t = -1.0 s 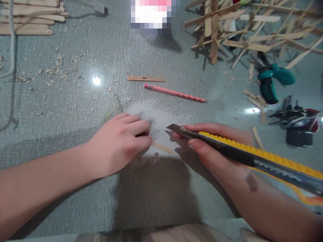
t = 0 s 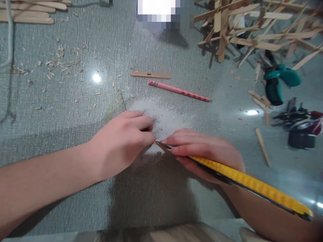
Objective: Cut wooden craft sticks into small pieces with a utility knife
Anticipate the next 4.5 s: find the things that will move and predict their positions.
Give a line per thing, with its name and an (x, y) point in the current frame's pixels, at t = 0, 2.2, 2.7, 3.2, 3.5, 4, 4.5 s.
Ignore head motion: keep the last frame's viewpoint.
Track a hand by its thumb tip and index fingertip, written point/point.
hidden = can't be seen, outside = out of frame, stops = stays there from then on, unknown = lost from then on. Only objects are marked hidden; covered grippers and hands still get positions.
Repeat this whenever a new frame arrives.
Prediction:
yellow and black utility knife: (235, 177) (199, 172) (192, 171) (191, 170) (191, 171) stops
plain wooden craft stick: (155, 143) (195, 167) (193, 168) (192, 170) (190, 166) (190, 166) (192, 170)
left hand: (148, 137)/(152, 146) (161, 170)/(168, 169) unknown
right hand: (178, 155)/(171, 158) (194, 172)/(185, 170) (181, 172)/(180, 170) (182, 169)/(182, 172) (183, 169)/(181, 173) (184, 169)/(181, 173) (184, 170)/(184, 175)

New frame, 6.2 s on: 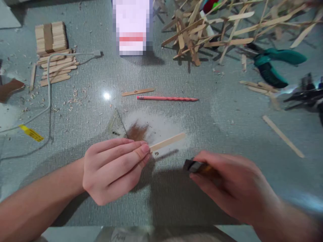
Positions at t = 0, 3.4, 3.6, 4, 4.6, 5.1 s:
yellow and black utility knife: (203, 169) (185, 171) (182, 169) (183, 169) (181, 169) (176, 172)
right hand: (187, 170)/(197, 177) (167, 156)/(152, 154) (167, 154)/(150, 154) (166, 154)/(151, 155) (165, 154)/(152, 154) (160, 157)/(147, 155)

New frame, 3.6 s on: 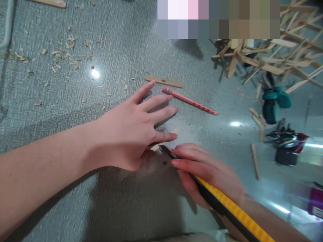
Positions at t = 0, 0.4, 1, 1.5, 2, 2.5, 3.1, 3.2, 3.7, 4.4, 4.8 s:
yellow and black utility knife: (217, 199) (220, 200) (216, 200) (213, 204) (213, 206) (208, 204) (208, 204) (209, 204) (217, 201) (211, 205) (235, 201)
left hand: (152, 152)/(176, 138) (154, 153)/(176, 137) (159, 152)/(176, 137) (158, 153)/(175, 137) (164, 151)/(172, 133) (158, 151)/(174, 137) (160, 150)/(175, 137) (160, 150)/(175, 138) (158, 151)/(174, 138) (159, 151)/(174, 137) (157, 153)/(171, 136)
right hand: (183, 168)/(170, 167) (182, 168)/(171, 169) (183, 169)/(171, 168) (178, 171)/(166, 168) (175, 172)/(166, 174) (175, 170)/(168, 173) (175, 172)/(167, 172) (176, 171)/(168, 171) (181, 171)/(171, 170) (177, 173)/(168, 176) (190, 170)/(183, 170)

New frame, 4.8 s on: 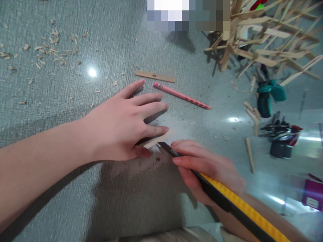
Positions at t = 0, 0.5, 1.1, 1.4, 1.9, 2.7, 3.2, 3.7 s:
yellow and black utility knife: (222, 194) (250, 195) (267, 192) (250, 183) (237, 182) (223, 196) (208, 199) (199, 203)
plain wooden craft stick: (153, 141) (158, 145) (165, 142) (160, 139) (158, 141) (157, 139) (155, 140) (155, 141)
left hand: (149, 149)/(163, 133) (157, 147)/(144, 140) (154, 142)/(144, 141) (149, 136)/(145, 136) (151, 134)/(144, 136) (150, 132)/(143, 137) (149, 132)/(144, 137) (146, 130)/(145, 134)
right hand: (181, 166)/(173, 165) (193, 159)/(187, 156) (198, 157)/(197, 154) (189, 155)/(186, 158) (180, 156)/(174, 160) (174, 162)/(162, 163) (169, 166)/(157, 160) (168, 167)/(155, 159)

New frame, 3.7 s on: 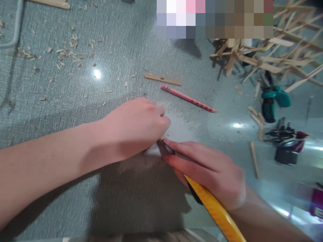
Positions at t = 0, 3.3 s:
yellow and black utility knife: (206, 199) (171, 192)
plain wooden craft stick: (161, 140) (178, 179)
left hand: (153, 129)/(151, 133) (165, 183)/(158, 193)
right hand: (174, 165)/(162, 157) (166, 200)/(156, 207)

